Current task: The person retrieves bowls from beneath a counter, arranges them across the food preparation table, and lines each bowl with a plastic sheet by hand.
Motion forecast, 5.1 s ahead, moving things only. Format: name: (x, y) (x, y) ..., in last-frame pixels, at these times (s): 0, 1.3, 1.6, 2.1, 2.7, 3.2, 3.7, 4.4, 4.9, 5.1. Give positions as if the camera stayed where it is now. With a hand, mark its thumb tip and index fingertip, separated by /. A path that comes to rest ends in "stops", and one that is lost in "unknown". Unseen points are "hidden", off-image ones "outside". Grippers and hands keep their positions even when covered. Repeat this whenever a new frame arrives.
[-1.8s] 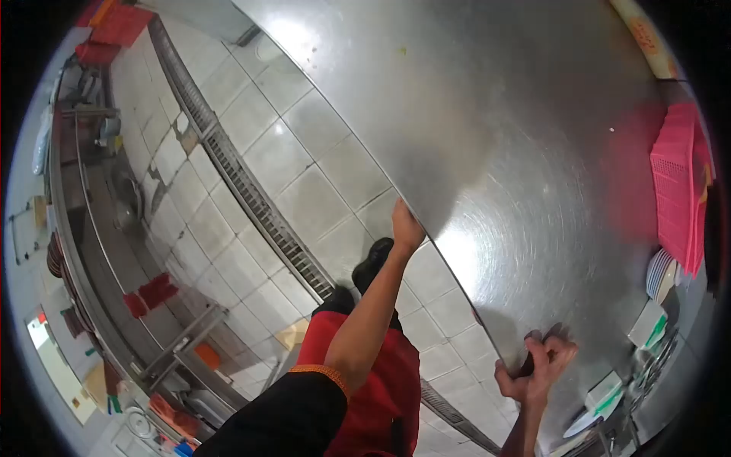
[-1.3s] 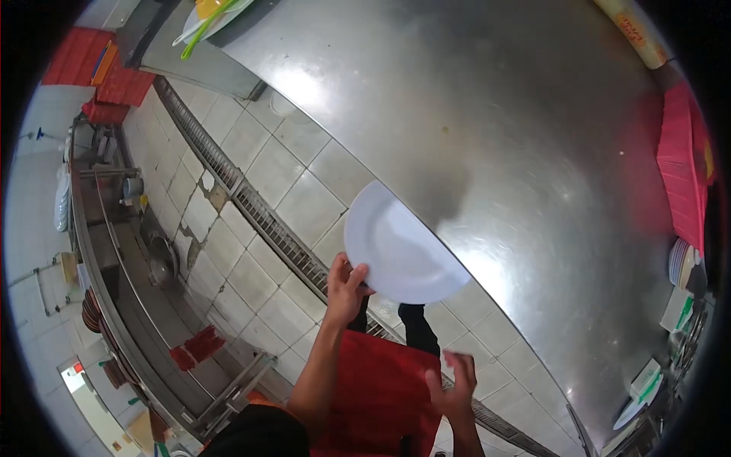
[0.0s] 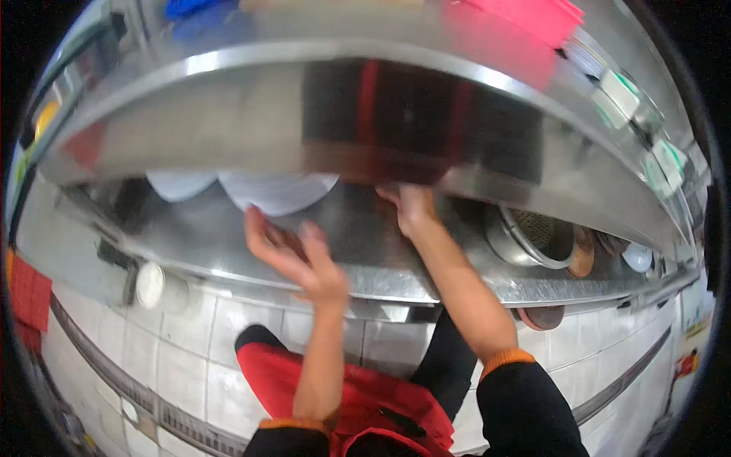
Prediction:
stack of white deep plates: hidden (388, 343) outside hidden hidden hidden hidden hidden hidden hidden
left hand: (321, 228)/(270, 207) (310, 242)/(329, 269) (545, 410)/(515, 421) unknown
right hand: (398, 161)/(395, 154) (482, 328)/(467, 316) unknown

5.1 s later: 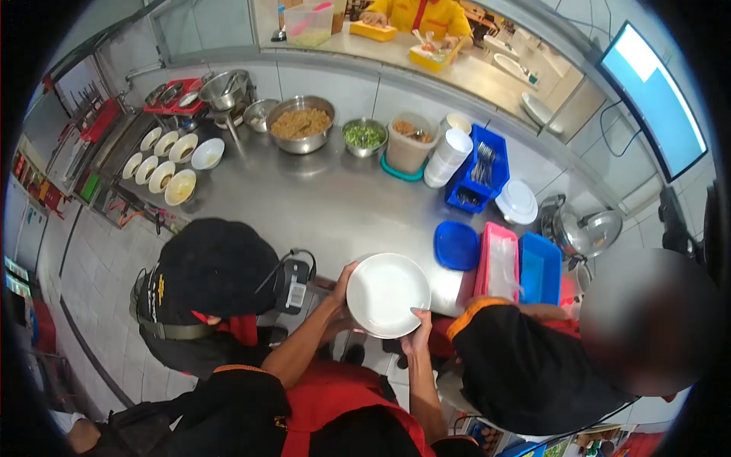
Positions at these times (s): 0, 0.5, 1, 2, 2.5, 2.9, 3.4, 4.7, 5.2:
stack of white deep plates: (388, 296) (401, 229) (405, 204) (403, 204) (402, 202) (402, 203) (402, 203) outside outside
left hand: (355, 262)/(378, 271) (373, 241)/(362, 237) (386, 283)/(389, 274) (322, 306)/(326, 305) (369, 203)/(363, 208) (384, 176)/(391, 193) (383, 180)/(389, 193) outside outside
right hand: (418, 310)/(409, 300) (422, 246)/(415, 239) (423, 222)/(439, 232) (418, 224)/(431, 225) (420, 220)/(426, 221) (432, 207)/(419, 211) (431, 207)/(417, 210) outside unknown

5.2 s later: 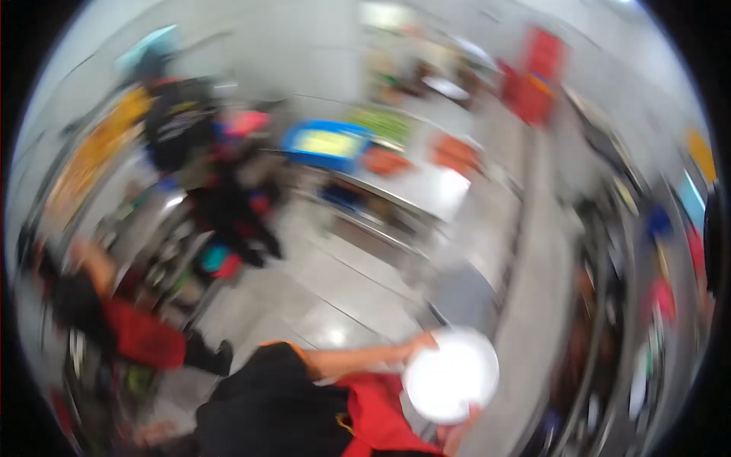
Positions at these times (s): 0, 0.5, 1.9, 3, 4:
stack of white deep plates: (450, 375) (571, 375) hidden hidden hidden
left hand: (433, 348)/(442, 348) (573, 349)/(567, 356) (611, 275)/(607, 283) (524, 442)/(518, 439) (392, 377)/(384, 384)
right hand: (473, 404)/(465, 380) (579, 396)/(570, 389) (598, 303)/(594, 304) (574, 309)/(573, 309) (423, 309)/(426, 304)

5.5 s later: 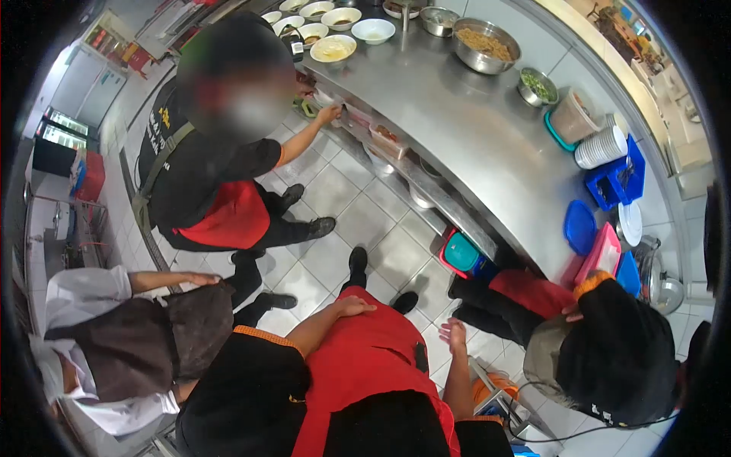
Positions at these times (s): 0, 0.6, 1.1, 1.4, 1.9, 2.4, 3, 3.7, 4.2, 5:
empty cream bowl: (474, 196) (474, 196) (474, 196) (468, 194) (459, 194) (454, 194) (368, 157) (375, 167) (398, 230) (395, 158)
left hand: (374, 307)/(365, 309) (402, 183)/(404, 186) (401, 174)/(410, 171) (404, 174)/(410, 171) (405, 175)/(408, 171) (405, 175)/(407, 173) (363, 171)/(369, 167) (365, 179)/(370, 174) (381, 238)/(386, 231) (321, 83)/(321, 90)
right hand: (449, 320)/(447, 318) (444, 209)/(450, 201) (448, 209)/(457, 206) (458, 205)/(467, 200) (443, 193)/(450, 186) (448, 214)/(449, 207) (399, 193)/(394, 186) (431, 195)/(434, 189) (415, 243)/(423, 230) (417, 181)/(421, 170)

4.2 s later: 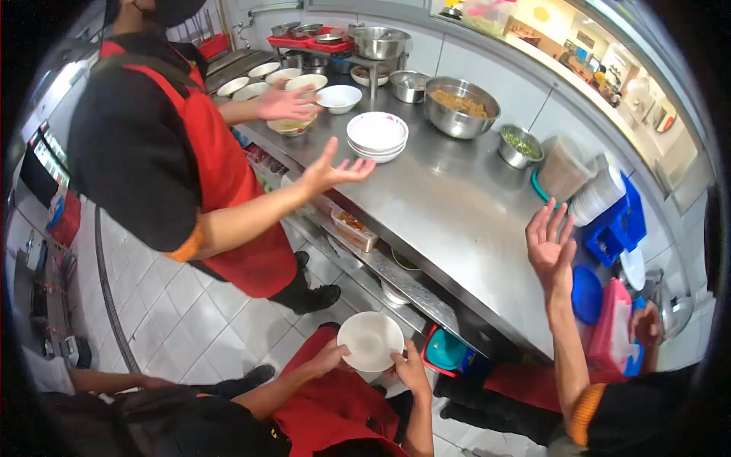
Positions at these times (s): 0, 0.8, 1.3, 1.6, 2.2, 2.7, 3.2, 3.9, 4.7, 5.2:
empty cream bowl: (370, 340) (360, 252) (329, 187) (316, 159) (294, 116) stops
bowl with yellow residue: (291, 122) (291, 122) (295, 119) (285, 130) (271, 208) (339, 225) (416, 346) (430, 295) hidden hidden
left hand: (349, 350)/(355, 340) (276, 157)/(278, 166) (282, 130)/(283, 133) (266, 143)/(269, 148) (241, 218)/(248, 222) (277, 201)/(291, 203) (393, 336)/(393, 337) (329, 420)/(315, 391) (289, 411)/(290, 414) (322, 387)/(320, 389)
right hand: (392, 354)/(401, 337) (391, 280)/(396, 266) (375, 233)/(377, 218) (334, 174)/(339, 168) (303, 125)/(314, 125) (373, 258)/(382, 249) (426, 366)/(431, 355) (429, 312)/(434, 307) (389, 408)/(397, 405) (430, 447)/(425, 443)

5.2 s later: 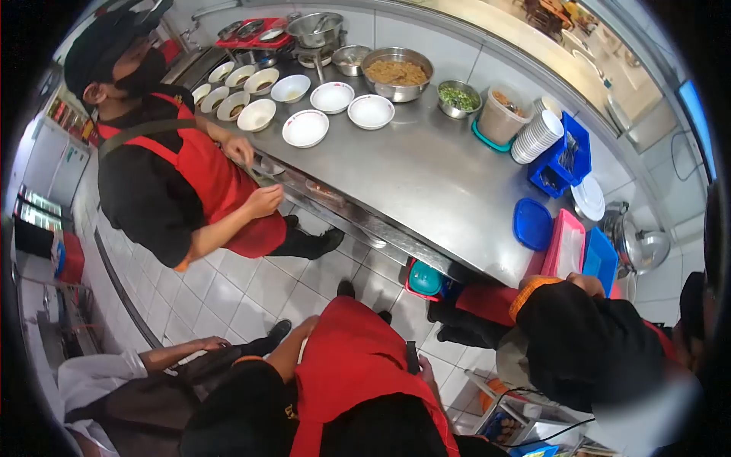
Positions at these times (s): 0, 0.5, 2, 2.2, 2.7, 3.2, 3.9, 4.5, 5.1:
stack of white bowls: hidden hidden hidden hidden (285, 135) (285, 135) (285, 137) (266, 142) (248, 148)
left hand: (325, 324)/(324, 326) (329, 304)/(326, 306) (266, 202)/(273, 205) (265, 177)/(271, 182) (271, 172)/(276, 169) (269, 172)/(273, 170) (278, 131)/(275, 118) (249, 116)/(262, 112) (237, 139)/(240, 139)
right hand: (416, 363)/(413, 360) (419, 342)/(417, 341) (357, 250)/(369, 246) (359, 221)/(378, 220) (368, 218)/(377, 215) (288, 188)/(286, 182) (288, 130)/(297, 124) (273, 130)/(280, 123) (242, 152)/(262, 146)

